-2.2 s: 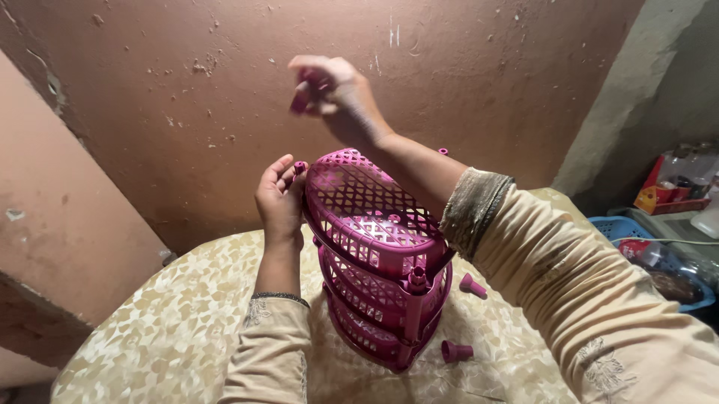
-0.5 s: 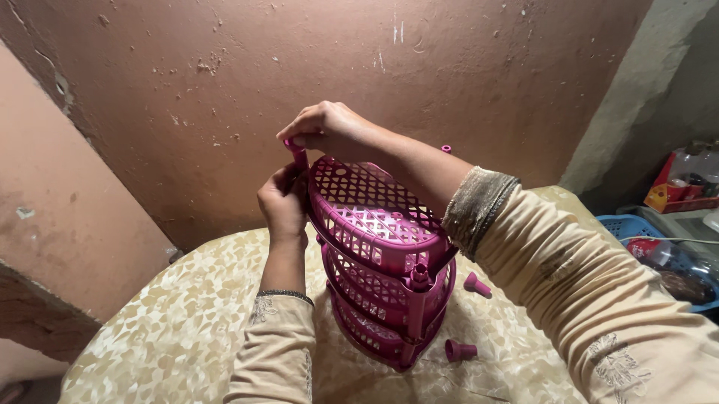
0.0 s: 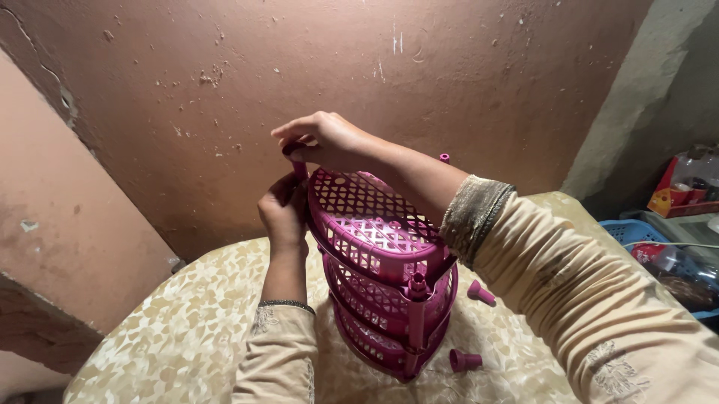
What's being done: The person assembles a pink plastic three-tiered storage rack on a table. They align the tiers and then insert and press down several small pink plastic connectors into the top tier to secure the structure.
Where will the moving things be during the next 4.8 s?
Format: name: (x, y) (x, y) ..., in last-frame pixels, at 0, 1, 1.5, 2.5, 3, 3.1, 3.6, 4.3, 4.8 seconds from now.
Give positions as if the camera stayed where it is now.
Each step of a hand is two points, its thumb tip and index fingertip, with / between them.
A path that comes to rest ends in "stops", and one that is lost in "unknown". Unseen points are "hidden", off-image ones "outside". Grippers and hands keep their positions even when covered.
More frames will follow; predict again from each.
right hand: (288, 154)/(268, 126) (274, 94)/(303, 9) (260, 175)/(252, 104) (291, 156)/(281, 149) (285, 162)/(282, 150) (285, 165)/(292, 151) (291, 161)/(285, 149) (287, 163)/(291, 150) (288, 159)/(284, 148)

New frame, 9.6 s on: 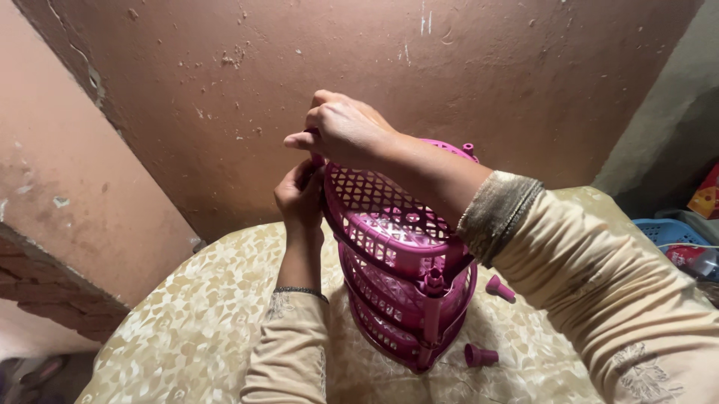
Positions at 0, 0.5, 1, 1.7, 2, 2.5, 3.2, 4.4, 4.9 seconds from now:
left hand: (322, 169)/(322, 161) (323, 168)/(322, 157) (324, 170)/(323, 160) (323, 168)/(323, 158) (321, 171)/(322, 158) (322, 171)/(322, 160) (320, 176)/(322, 158) (324, 169)/(297, 158) (323, 175)/(296, 160)
right hand: (295, 146)/(306, 129) (306, 151)/(311, 134) (310, 145)/(308, 136) (313, 145)/(307, 133) (301, 145)/(299, 133) (309, 146)/(307, 139) (305, 153)/(316, 138) (316, 148)/(312, 135) (278, 98)/(287, 5)

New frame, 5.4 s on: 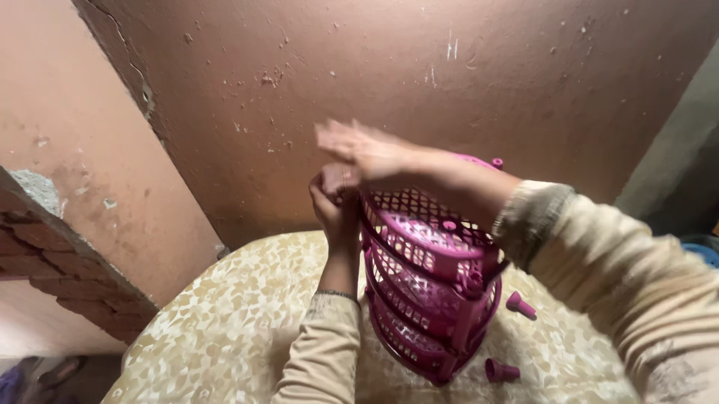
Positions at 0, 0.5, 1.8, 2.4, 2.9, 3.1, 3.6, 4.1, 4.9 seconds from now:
pink three-tier plastic rack: (429, 269) (430, 273) (445, 270) (445, 270) (445, 270) (445, 270) (445, 270) (467, 268) (410, 260)
small pink flared connector: (353, 165) (353, 166) (458, 127) stops
small pink flared connector: (520, 305) (520, 305) (520, 305) (520, 305) (520, 305) (520, 305) (520, 302) (521, 300) (522, 182)
left hand: (353, 185)/(332, 172) (353, 185)/(350, 174) (333, 169)/(334, 176) (384, 156)/(402, 117) (634, 222)/(603, 162) (614, 205)/(576, 166) (638, 240)/(612, 213) (539, 205)/(498, 145) (470, 221)/(418, 184)
right hand: (334, 184)/(311, 130) (355, 164)/(334, 153) (350, 164)/(333, 127) (414, 189)/(385, 108) (716, 128)/(565, 119) outside/(598, 136) (515, 276)/(504, 271) (511, 302)/(507, 291) (486, 184)/(477, 156)

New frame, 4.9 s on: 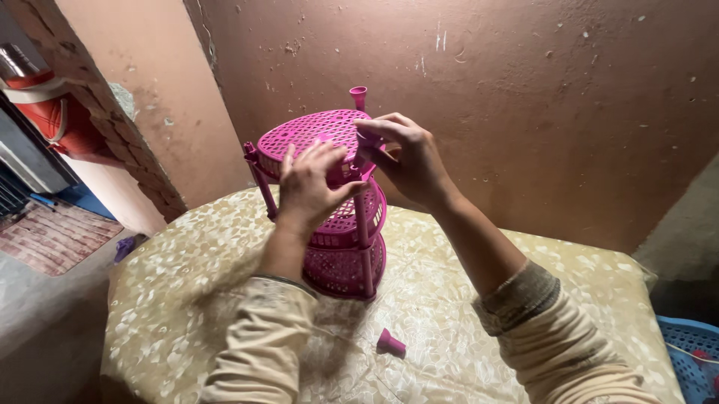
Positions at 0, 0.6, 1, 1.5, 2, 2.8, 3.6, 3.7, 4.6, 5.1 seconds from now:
small pink flared connector: (366, 146) (351, 157) (348, 156) (346, 155) (346, 156) (343, 159) (347, 155) (350, 158) (347, 161) (349, 152)
left hand: (368, 186)/(342, 146) (362, 164)/(349, 170) (363, 164)/(339, 158) (363, 167)/(336, 158) (364, 170)/(336, 160) (364, 167)/(337, 159) (368, 171)/(335, 155) (370, 173)/(334, 155) (368, 169)/(338, 160) (364, 168)/(340, 160)
right hand: (365, 150)/(356, 122) (348, 155)/(341, 132) (343, 149)/(333, 136) (342, 147)/(334, 134) (340, 144)/(335, 128) (337, 147)/(332, 136) (349, 142)/(339, 129) (344, 144)/(332, 132) (338, 147)/(343, 136) (340, 157)/(343, 138)

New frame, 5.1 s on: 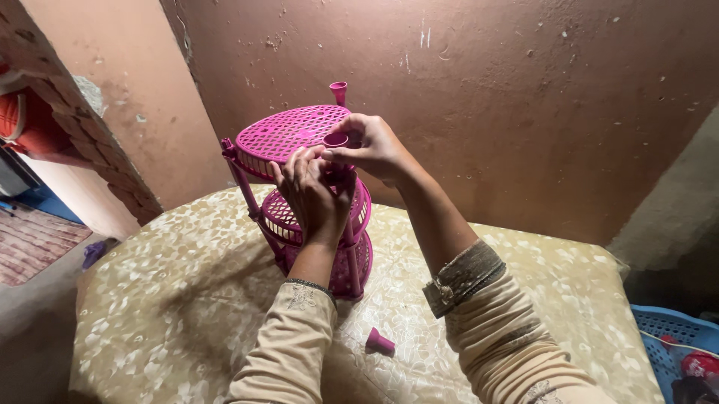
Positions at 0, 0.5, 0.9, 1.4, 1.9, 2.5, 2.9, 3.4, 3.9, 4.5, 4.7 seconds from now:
right hand: (326, 153)/(328, 135) (324, 147)/(316, 135) (323, 151)/(315, 118) (333, 140)/(317, 116) (321, 150)/(329, 135) (314, 154)/(312, 139) (325, 152)/(314, 135) (328, 151)/(315, 132) (320, 153)/(310, 121) (311, 106)/(324, 79) (296, 86)/(304, 17)

